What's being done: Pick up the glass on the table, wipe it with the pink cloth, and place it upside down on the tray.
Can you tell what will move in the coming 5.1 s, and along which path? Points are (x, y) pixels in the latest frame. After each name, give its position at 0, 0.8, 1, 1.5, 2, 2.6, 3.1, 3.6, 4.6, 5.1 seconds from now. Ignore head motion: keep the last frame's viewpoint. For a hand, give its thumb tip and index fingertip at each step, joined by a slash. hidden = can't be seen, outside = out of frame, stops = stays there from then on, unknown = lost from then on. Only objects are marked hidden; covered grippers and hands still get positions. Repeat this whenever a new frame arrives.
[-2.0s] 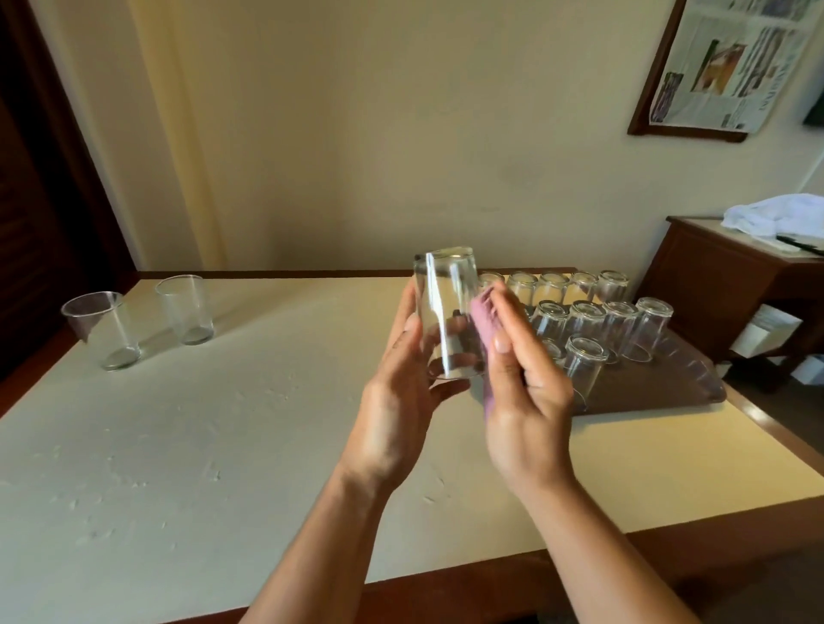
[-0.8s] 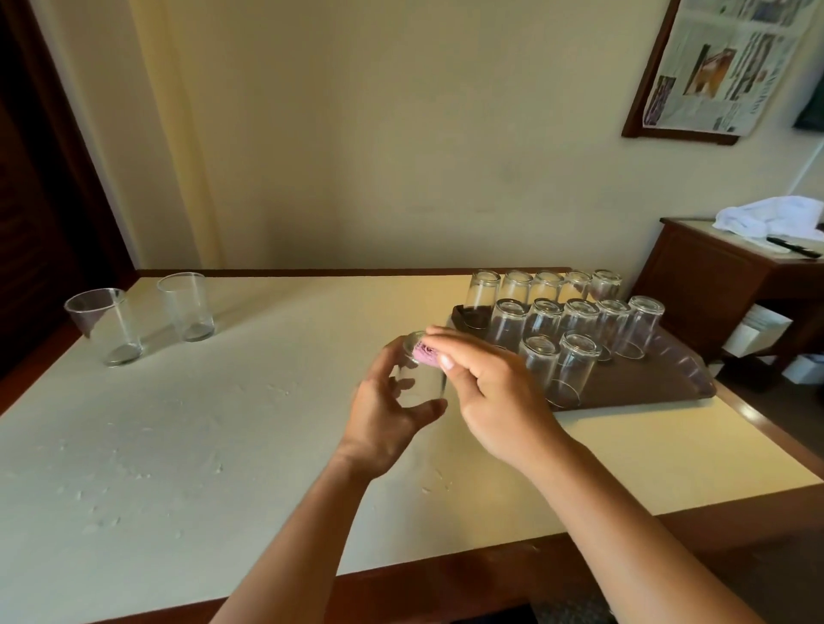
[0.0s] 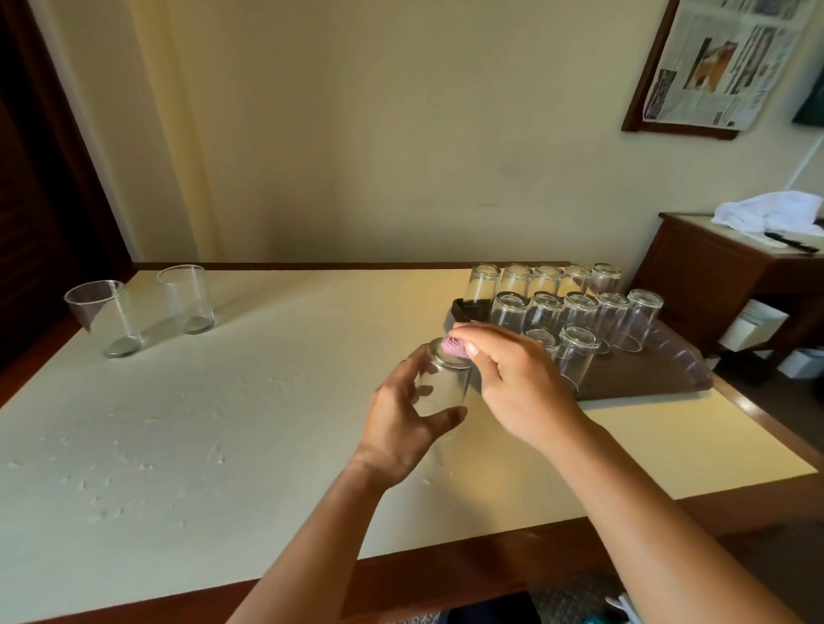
clear drinking glass: (443, 382) (455, 375) (478, 374) (629, 313) (642, 322) (613, 357) (605, 362) (609, 363) hidden hidden
pink cloth: (455, 346) (458, 353) (500, 343) (641, 403) (631, 418) (631, 419) (632, 419) (630, 420) (376, 367) (355, 360)
left hand: (465, 409)/(443, 347) (481, 403)/(462, 342) (505, 403)/(480, 347) (654, 333)/(621, 295) (667, 344)/(652, 289) (630, 374)/(639, 324) (640, 361)/(635, 329) (637, 367)/(637, 326) (269, 352)/(245, 332) (217, 317)/(174, 307)
right hand: (483, 349)/(456, 324) (491, 362)/(460, 334) (531, 351)/(507, 321) (657, 420)/(643, 393) (643, 444)/(635, 417) (638, 440)/(638, 412) (641, 439)/(637, 413) (641, 436)/(636, 415) (393, 371)/(376, 362) (365, 366)/(351, 353)

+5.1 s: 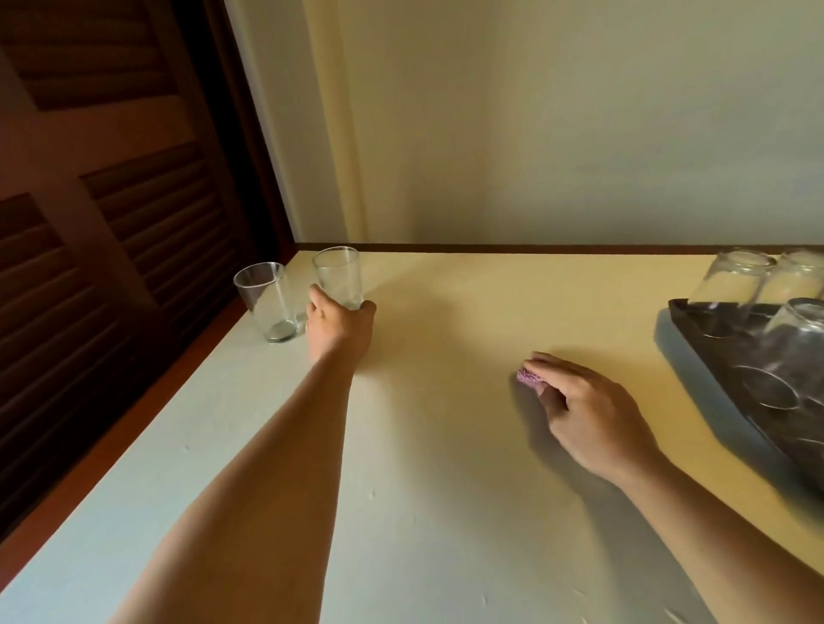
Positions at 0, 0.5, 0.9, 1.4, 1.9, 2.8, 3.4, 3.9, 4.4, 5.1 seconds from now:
clear drinking glass: (339, 282) (364, 281) (458, 310) (696, 452) (671, 475) (753, 411) outside (806, 394) outside (788, 392)
pink cloth: (529, 377) (531, 380) (562, 410) (729, 523) (722, 525) (755, 437) outside (802, 426) outside outside
left hand: (368, 306)/(327, 292) (385, 291)/(345, 284) (476, 316)/(456, 310) (688, 486)/(601, 414) (606, 399)/(636, 390) (723, 392)/(707, 376) outside/(711, 315) (768, 373)/(674, 289) (803, 399)/(727, 323) (762, 400)/(673, 319)
right hand: (542, 387)/(523, 366) (551, 395)/(520, 365) (589, 424)/(549, 394) (759, 555)/(713, 497) (749, 563)/(718, 505) (790, 499)/(773, 406) outside (818, 487)/(812, 381) outside outside

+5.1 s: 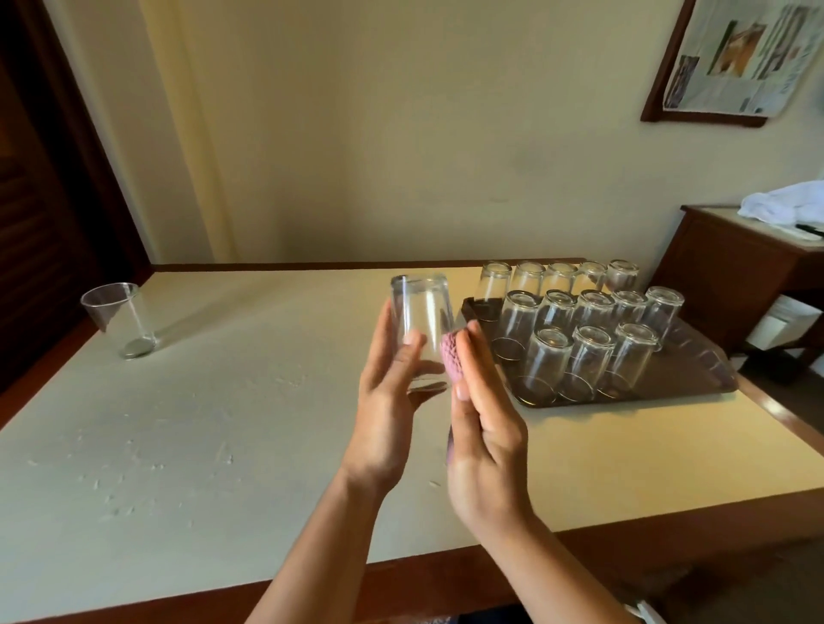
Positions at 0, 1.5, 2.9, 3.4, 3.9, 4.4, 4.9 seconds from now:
clear drinking glass: (424, 328) (411, 331) (437, 346) (439, 331) (429, 318) (453, 333) (459, 334)
pink cloth: (452, 356) (428, 354) (460, 331) (466, 317) (447, 341) (469, 345) (481, 322)
left hand: (425, 336)/(409, 303) (394, 328)/(399, 296) (429, 348)/(431, 333) (433, 335)/(428, 305) (437, 320)/(438, 306) (444, 329)/(440, 298) (448, 341)/(451, 310)
right hand: (456, 380)/(458, 335) (440, 385)/(433, 339) (470, 353)/(467, 312) (476, 341)/(477, 297) (463, 366)/(460, 321) (472, 374)/(468, 329) (489, 342)/(488, 296)

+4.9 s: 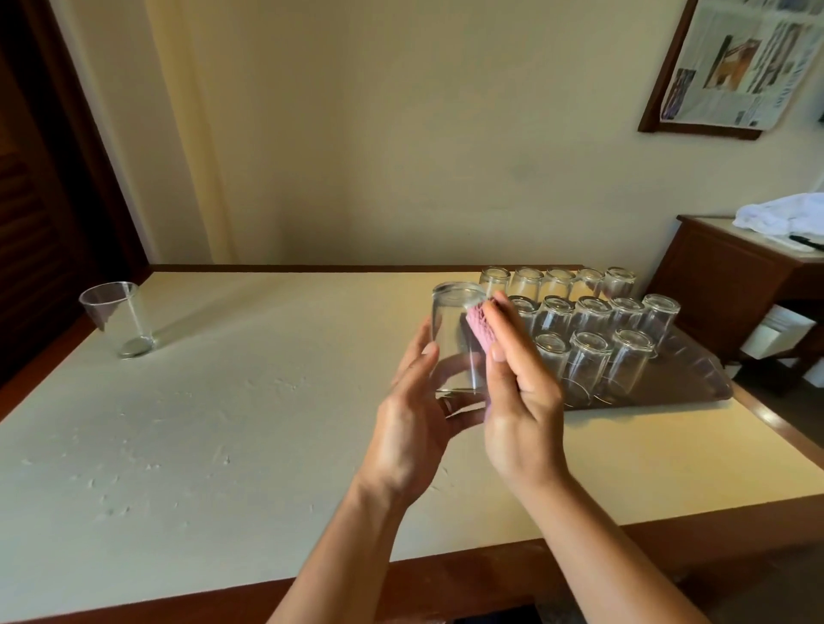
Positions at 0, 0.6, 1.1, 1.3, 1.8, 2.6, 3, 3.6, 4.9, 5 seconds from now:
clear drinking glass: (460, 338) (438, 330) (465, 342) (456, 326) (471, 339) (470, 338) (471, 338) (474, 337) (471, 393) (456, 383)
pink cloth: (482, 327) (461, 350) (486, 339) (485, 330) (490, 354) (493, 343) (491, 342) (494, 341) (464, 344) (454, 356)
left hand: (449, 345)/(451, 314) (422, 320)/(447, 300) (459, 351)/(445, 301) (476, 343)/(442, 302) (456, 335)/(459, 300) (470, 349)/(485, 322) (466, 348)/(469, 306) (478, 355)/(457, 314) (502, 414)/(479, 360) (485, 405)/(462, 351)
right hand: (489, 347)/(489, 301) (468, 379)/(466, 335) (491, 366)/(489, 321) (492, 356)/(492, 309) (494, 380)/(496, 336) (502, 366)/(498, 327) (496, 363)/(495, 321) (502, 366)/(502, 324) (490, 344)/(462, 326) (482, 359)/(452, 339)

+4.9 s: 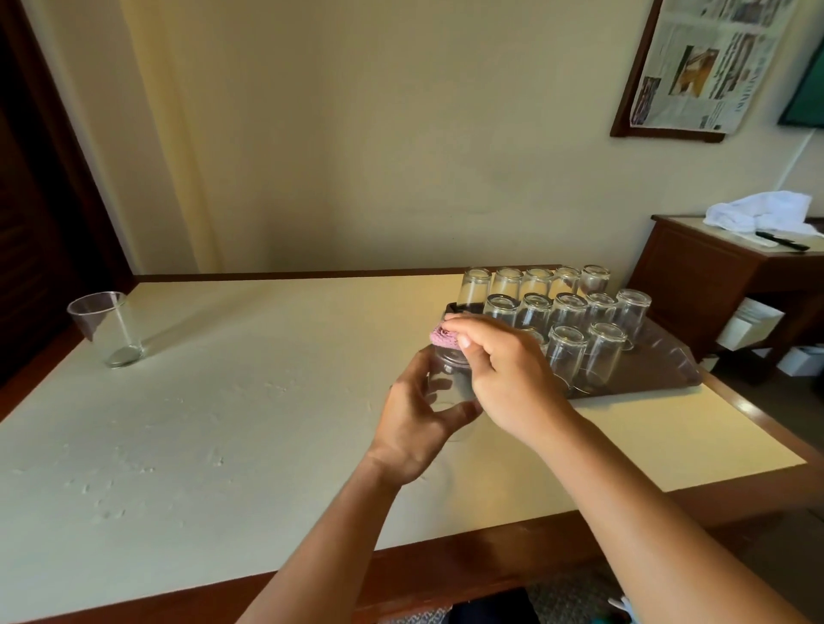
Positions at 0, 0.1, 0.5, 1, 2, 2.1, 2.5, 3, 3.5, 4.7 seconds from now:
clear drinking glass: (453, 383) (439, 375) (446, 383) (484, 400) (684, 307) (671, 313) (636, 356) stops
clear drinking glass: (108, 329) (108, 329) (108, 329) (108, 329) hidden hidden hidden hidden hidden (75, 322)
pink cloth: (445, 338) (436, 349) (459, 359) (481, 348) (640, 411) (639, 411) (638, 412) (639, 412) (604, 417) (293, 381)
left hand: (483, 403)/(461, 354) (468, 395)/(445, 346) (476, 402)/(452, 351) (516, 411)/(491, 364) (710, 321)/(681, 265) (697, 327)/(673, 278) (659, 375)/(650, 316) (665, 358)/(649, 316) (589, 361)/(581, 317) (137, 343)/(69, 340)
right hand: (470, 337)/(443, 321) (462, 351)/(434, 334) (482, 353)/(454, 339) (506, 345)/(479, 333) (646, 439)/(646, 412) (644, 441)/(645, 413) (643, 440)/(645, 414) (646, 437)/(644, 415) (614, 432)/(604, 403) (304, 385)/(291, 376)

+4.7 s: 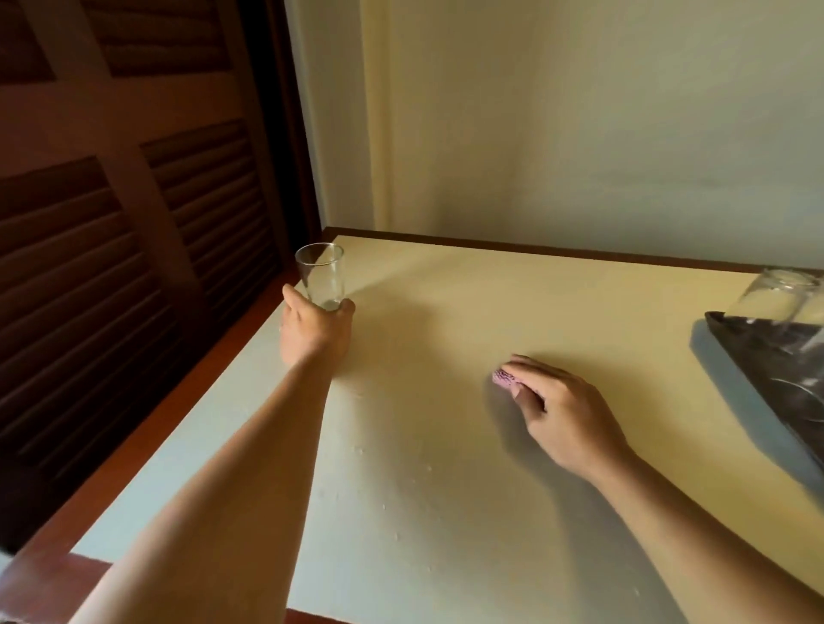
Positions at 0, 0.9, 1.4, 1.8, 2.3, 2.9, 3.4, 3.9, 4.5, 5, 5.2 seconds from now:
clear drinking glass: (322, 277) (566, 321) outside outside outside hidden hidden hidden hidden hidden hidden
pink cloth: (505, 380) (590, 369) (790, 435) outside outside outside outside outside outside outside outside
left hand: (347, 300)/(292, 287) (545, 320)/(523, 323) (720, 456)/(642, 403) (676, 382)/(647, 375) (796, 446)/(776, 425) (819, 425)/(757, 353) (818, 390)/(781, 354) (809, 364)/(799, 351) outside/(768, 343) outside/(748, 304) outside/(805, 352)
right hand: (519, 388)/(504, 372) (598, 381)/(585, 350) (804, 453)/(789, 405) outside outside outside outside outside outside outside outside

